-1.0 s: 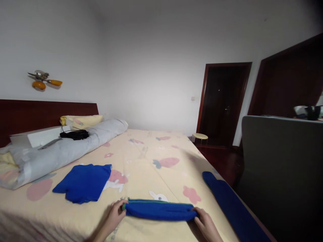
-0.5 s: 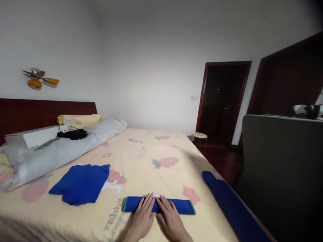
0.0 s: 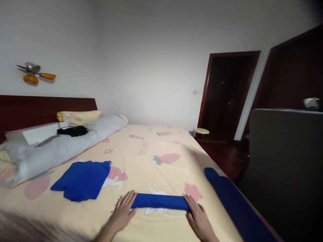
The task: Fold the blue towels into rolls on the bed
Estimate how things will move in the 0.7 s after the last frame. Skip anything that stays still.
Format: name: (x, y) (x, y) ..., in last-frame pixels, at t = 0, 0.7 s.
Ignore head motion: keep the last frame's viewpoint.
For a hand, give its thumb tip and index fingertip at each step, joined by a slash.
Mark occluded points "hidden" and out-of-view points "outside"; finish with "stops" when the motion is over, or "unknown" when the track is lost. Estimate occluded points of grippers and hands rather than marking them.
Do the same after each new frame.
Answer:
blue towel with green trim: (159, 201) (162, 183)
left hand: (133, 209)/(137, 193) (145, 210)/(146, 199)
right hand: (189, 212)/(183, 197) (182, 157)/(177, 153)

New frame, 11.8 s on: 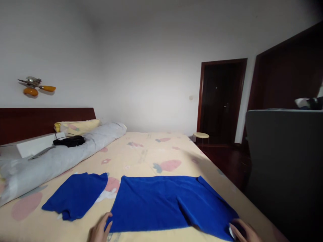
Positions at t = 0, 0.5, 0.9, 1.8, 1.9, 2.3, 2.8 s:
plain blue towel: (167, 204) (164, 211) (164, 209) (164, 204) (165, 203) stops
left hand: (110, 220)/(112, 216) (98, 224)/(93, 226) unknown

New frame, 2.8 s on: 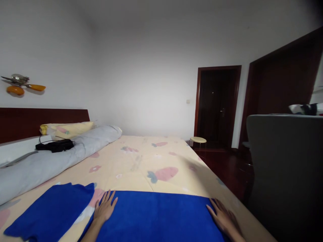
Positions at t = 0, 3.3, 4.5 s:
plain blue towel: (158, 218) (161, 230) (152, 196)
left hand: (116, 199)/(114, 191) (146, 169)/(144, 175) (120, 153)/(118, 156)
right hand: (208, 206)/(210, 199) outside/(196, 241) (183, 150)/(194, 162)

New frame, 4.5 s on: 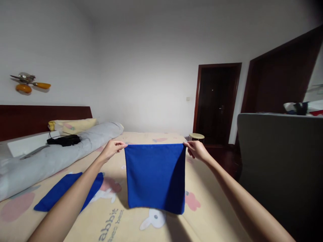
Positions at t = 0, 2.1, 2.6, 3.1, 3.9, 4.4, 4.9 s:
plain blue towel: (155, 177) hidden (155, 211) (156, 210) (156, 206) (156, 202) (157, 198)

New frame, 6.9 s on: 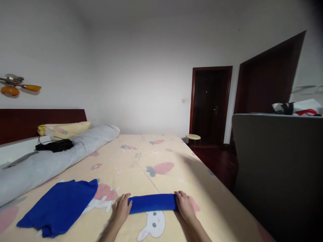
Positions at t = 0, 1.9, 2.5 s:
plain blue towel: (153, 203) (152, 193) outside
left hand: (129, 200)/(133, 194) (135, 213)/(136, 196) outside/(162, 233)
right hand: (177, 196)/(173, 193) (164, 178)/(167, 179) (178, 212)/(162, 192)

